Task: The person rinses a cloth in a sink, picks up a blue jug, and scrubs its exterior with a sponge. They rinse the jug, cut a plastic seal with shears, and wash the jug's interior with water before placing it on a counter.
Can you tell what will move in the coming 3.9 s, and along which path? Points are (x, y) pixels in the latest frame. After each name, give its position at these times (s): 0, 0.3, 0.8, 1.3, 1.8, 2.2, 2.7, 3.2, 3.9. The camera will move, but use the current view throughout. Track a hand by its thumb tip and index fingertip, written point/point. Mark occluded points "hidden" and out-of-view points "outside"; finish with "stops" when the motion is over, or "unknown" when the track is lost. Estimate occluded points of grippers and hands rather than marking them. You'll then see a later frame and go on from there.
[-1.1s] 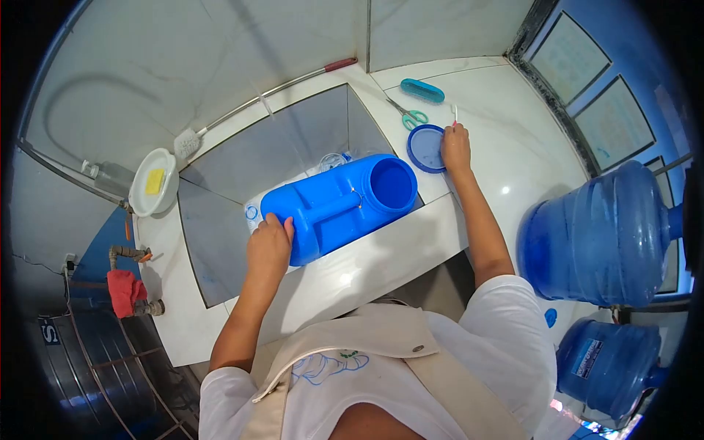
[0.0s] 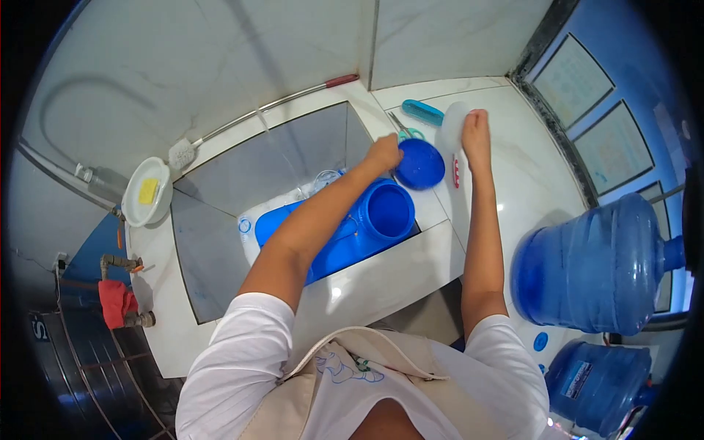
blue plastic jug with handle: (341, 231) (341, 231) (341, 231) (341, 231) (341, 231) (341, 231) (319, 225) (308, 189) (554, 143)
round blue screw cap: (419, 164) (307, 124) (277, 131) (272, 158) (346, 129) (422, 167) (377, 230) (516, 333) (655, 107)
translucent white inner lid: (453, 130) (398, 115) (299, 152) (290, 148) (379, 125) (421, 166) hidden hidden hidden
left hand: (398, 150)/(392, 144) (292, 120)/(295, 121) (266, 125)/(263, 114) (262, 144)/(259, 135) (339, 115)/(341, 95) (360, 200)/(347, 178) (317, 246)/(316, 229) (234, 155)/(245, 81) (624, 98)/(614, 77)
right hand: (469, 113)/(467, 118) (406, 92)/(413, 93) (300, 134)/(296, 131) (288, 145)/(277, 141) (396, 120)/(398, 107) (425, 168)/(437, 147) (341, 245)/(364, 217) (466, 339)/(550, 288) (485, 346)/(483, 336)

